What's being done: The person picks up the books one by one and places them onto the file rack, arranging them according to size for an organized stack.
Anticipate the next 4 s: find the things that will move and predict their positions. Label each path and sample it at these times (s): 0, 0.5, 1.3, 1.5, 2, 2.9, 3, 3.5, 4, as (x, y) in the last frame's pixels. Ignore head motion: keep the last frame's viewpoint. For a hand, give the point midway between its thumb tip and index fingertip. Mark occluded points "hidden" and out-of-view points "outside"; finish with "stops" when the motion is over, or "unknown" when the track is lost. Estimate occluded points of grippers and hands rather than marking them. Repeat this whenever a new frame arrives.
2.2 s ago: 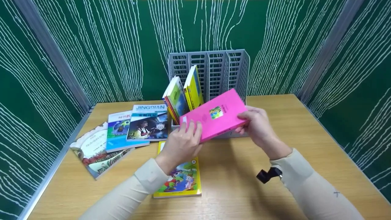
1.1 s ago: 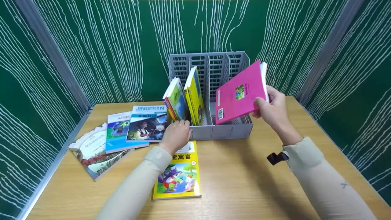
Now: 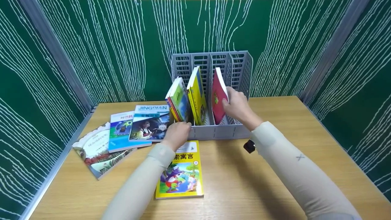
left hand: (198, 127) (198, 127) (199, 128) (199, 124) (190, 132) (191, 152) (191, 152) (192, 153) (190, 145)
right hand: (231, 92) (225, 92) (222, 94) (224, 96) (234, 107) (236, 124) stops

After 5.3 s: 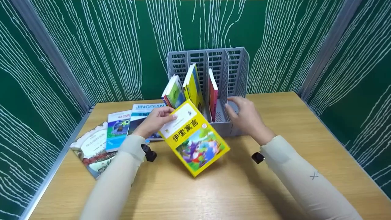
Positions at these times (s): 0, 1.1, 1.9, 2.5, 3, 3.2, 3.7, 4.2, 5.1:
yellow cartoon fable book: (192, 138) (215, 107) (223, 108) (230, 99) (227, 79) (227, 78) (223, 83) (224, 85) (219, 92)
left hand: (186, 115) (193, 99) (199, 103) (194, 103) (196, 113) (197, 116) (198, 121) stops
right hand: (233, 101) (212, 123) (220, 114) (233, 100) (245, 84) (242, 83) (230, 84) (228, 87) (225, 99)

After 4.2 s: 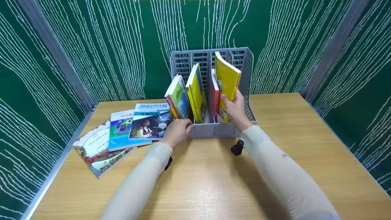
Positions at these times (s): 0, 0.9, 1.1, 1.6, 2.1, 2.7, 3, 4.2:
yellow cartoon fable book: (227, 86) (222, 92) (220, 95) stops
left hand: (201, 124) (202, 124) (202, 124) (202, 124) (192, 118) (151, 119) (150, 129) (149, 127)
right hand: (232, 87) (228, 100) (226, 104) (225, 104) (228, 108) (234, 116) (234, 120) (235, 124)

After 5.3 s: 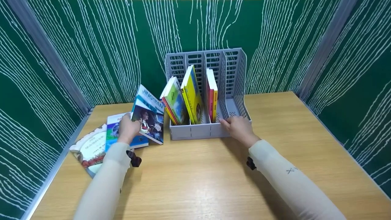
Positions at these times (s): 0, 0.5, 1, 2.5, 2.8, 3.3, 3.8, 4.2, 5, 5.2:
teal and white JINGDIAN book: (148, 115) (144, 101) (141, 84) (205, 88) (212, 95) (221, 94) (242, 84) (254, 80) (257, 81) (250, 84)
left hand: (143, 116) (144, 108) (142, 101) (194, 108) (202, 115) (204, 113) (192, 112) (192, 118) (192, 128) (191, 128)
right hand: (230, 124) (231, 115) (236, 102) (229, 94) (232, 91) (241, 92) (262, 85) (274, 85) (269, 87) (261, 90)

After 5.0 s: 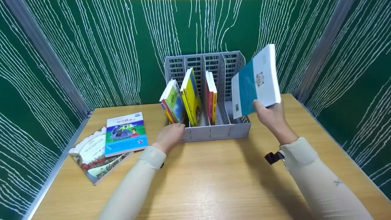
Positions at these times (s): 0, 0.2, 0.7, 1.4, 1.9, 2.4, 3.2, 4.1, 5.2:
teal and white JINGDIAN book: (255, 83) (249, 86) (239, 88) (230, 90) stops
left hand: (192, 130) (191, 130) (191, 128) (192, 129) (192, 129) (192, 126) (157, 128) (127, 145) (118, 137)
right hand: (268, 90) (260, 92) (248, 92) (239, 93) (236, 91) (239, 96) (238, 119) (236, 125) (236, 125)

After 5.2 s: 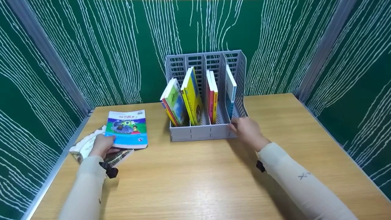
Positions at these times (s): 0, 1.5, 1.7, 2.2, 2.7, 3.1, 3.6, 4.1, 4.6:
blue and white illustrated book: (126, 130) (127, 105) (129, 99) (139, 85) (165, 79) (187, 84) (205, 94) (214, 99) (222, 90)
left hand: (118, 135) (124, 116) (127, 113) (137, 106) (153, 104) (172, 107) (191, 115) (201, 121) (204, 112)
right hand: (237, 125) (243, 110) (245, 106) (241, 100) (233, 99) (226, 100) (221, 99) (231, 95) (244, 89)

